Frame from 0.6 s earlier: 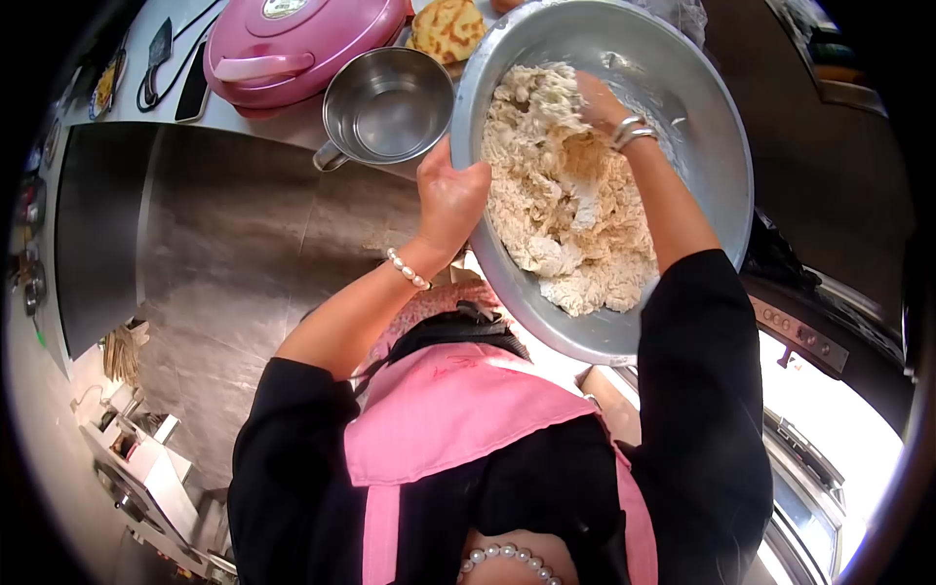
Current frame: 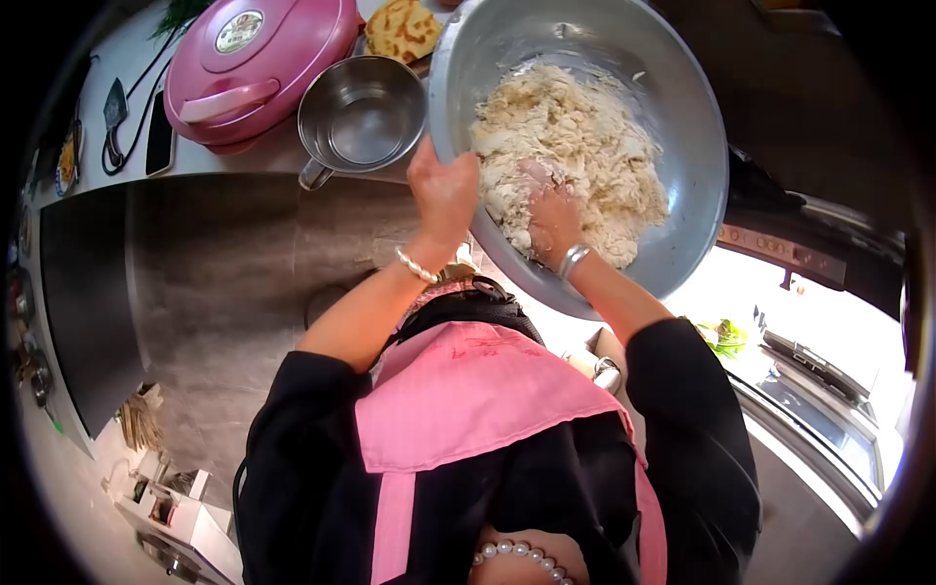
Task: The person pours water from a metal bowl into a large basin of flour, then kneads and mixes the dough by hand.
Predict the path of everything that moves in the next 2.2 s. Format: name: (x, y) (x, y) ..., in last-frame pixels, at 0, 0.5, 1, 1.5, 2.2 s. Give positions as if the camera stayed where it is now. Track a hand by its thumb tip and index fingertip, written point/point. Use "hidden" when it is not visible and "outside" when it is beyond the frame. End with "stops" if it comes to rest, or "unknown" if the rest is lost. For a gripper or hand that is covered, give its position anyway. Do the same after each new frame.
large metal basin: (579, 154) (552, 113) (591, 153) (591, 148) (561, 120)
shaggy dough: (567, 161) (550, 151) (559, 162) (540, 165) (543, 152)
left hand: (466, 154)/(467, 136) (461, 167)/(445, 129) (461, 154)/(461, 147) (463, 145)/(462, 136) (459, 159)/(448, 128)
right hand: (532, 222)/(528, 197) (521, 92)/(517, 72) (534, 95)/(527, 81) (659, 148)/(642, 142) (555, 199)/(559, 186)

